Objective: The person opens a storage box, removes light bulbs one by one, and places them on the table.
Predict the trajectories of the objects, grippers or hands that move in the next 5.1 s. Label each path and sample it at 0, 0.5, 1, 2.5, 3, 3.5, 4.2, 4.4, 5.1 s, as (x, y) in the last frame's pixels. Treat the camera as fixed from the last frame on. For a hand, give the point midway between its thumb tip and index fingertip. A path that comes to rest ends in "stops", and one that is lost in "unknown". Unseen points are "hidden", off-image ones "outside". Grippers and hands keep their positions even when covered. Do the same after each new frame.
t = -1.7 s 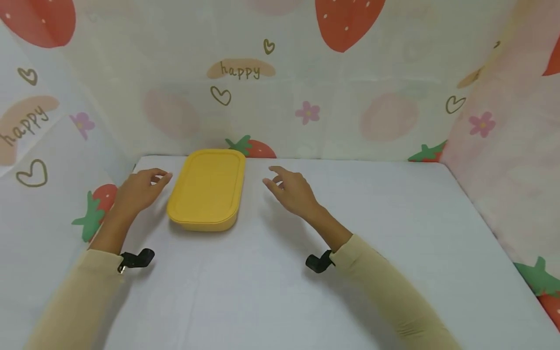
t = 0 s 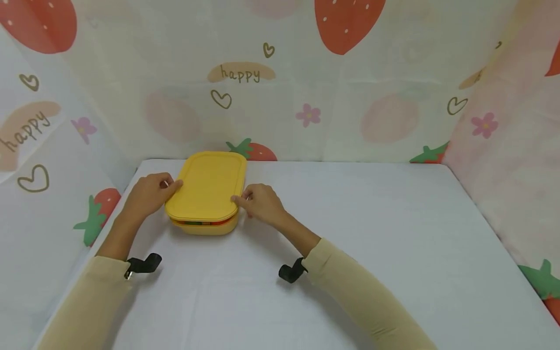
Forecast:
yellow box lid: (207, 186) (211, 183) (233, 190) (278, 251) (276, 263) (273, 272) stops
left hand: (183, 186) (185, 182) (202, 190) (240, 252) (239, 264) (236, 271) (232, 264) (228, 246) (194, 173)
right hand: (238, 201) (243, 200) (266, 208) (311, 272) (308, 282) (306, 292) (306, 290) (305, 282) (290, 241)

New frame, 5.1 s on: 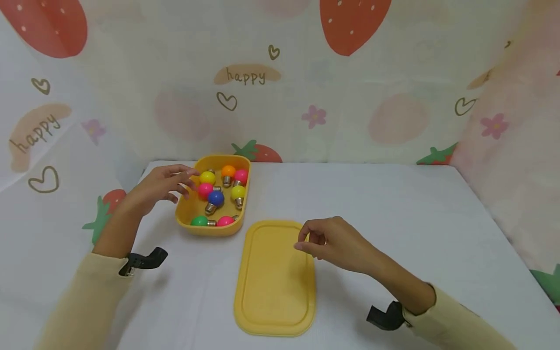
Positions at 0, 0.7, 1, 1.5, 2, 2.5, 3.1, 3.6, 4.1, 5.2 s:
blue light bulb: (215, 199) (215, 199) (215, 199) (215, 199) (215, 199) (215, 199) (214, 198) (213, 202) (213, 203) (223, 191)
left hand: (200, 174) (188, 170) (190, 174) (192, 178) stops
right hand: (295, 243) (268, 208) (254, 196) (240, 194) (235, 192) (219, 190) (210, 200) (214, 201) (213, 204) (222, 191)

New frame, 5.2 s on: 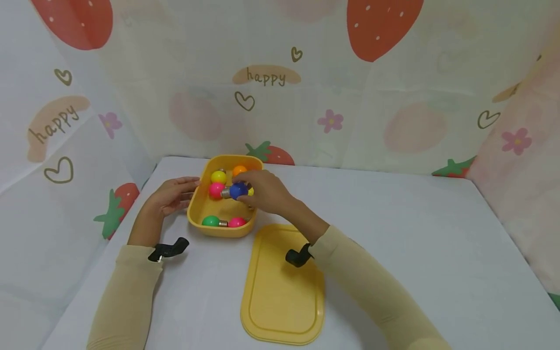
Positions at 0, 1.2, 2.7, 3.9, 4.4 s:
blue light bulb: (236, 192) (275, 182) (298, 187) stops
right hand: (235, 192) (272, 182) (295, 185) (299, 182) (287, 183)

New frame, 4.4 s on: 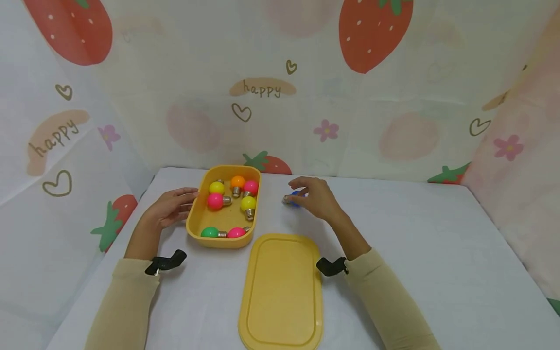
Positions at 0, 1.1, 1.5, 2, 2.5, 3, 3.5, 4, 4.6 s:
green light bulb: (212, 233) (212, 233) (212, 233) (208, 232) (208, 231) (208, 228) (214, 218) (232, 212) (261, 201)
right hand: (284, 192) (215, 222) (206, 226) (204, 229) (206, 233) (205, 226) (212, 214) (230, 208) (259, 196)

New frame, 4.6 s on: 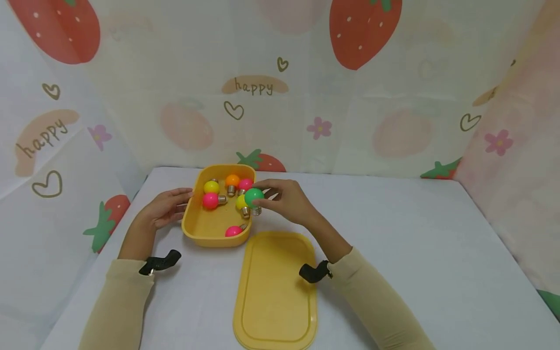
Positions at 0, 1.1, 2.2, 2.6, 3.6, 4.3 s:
green light bulb: (255, 199) (295, 182) (313, 193) stops
right hand: (252, 194) (290, 178) (308, 186) (308, 187) (315, 177) (277, 186)

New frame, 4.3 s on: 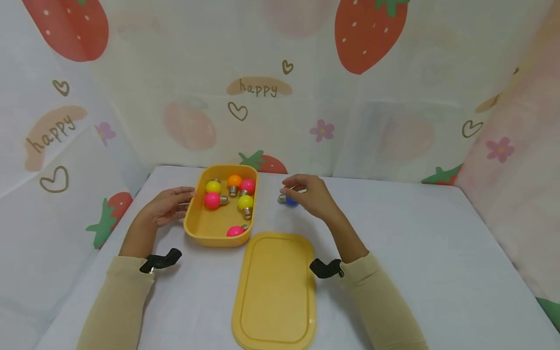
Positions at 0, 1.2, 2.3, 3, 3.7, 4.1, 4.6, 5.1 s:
pink light bulb: (235, 231) (235, 231) (226, 221) (235, 206) (257, 202) (270, 201) (284, 193) (298, 186)
right hand: (279, 187) (230, 228) (221, 219) (230, 205) (252, 199) (265, 197) (281, 189) (293, 183)

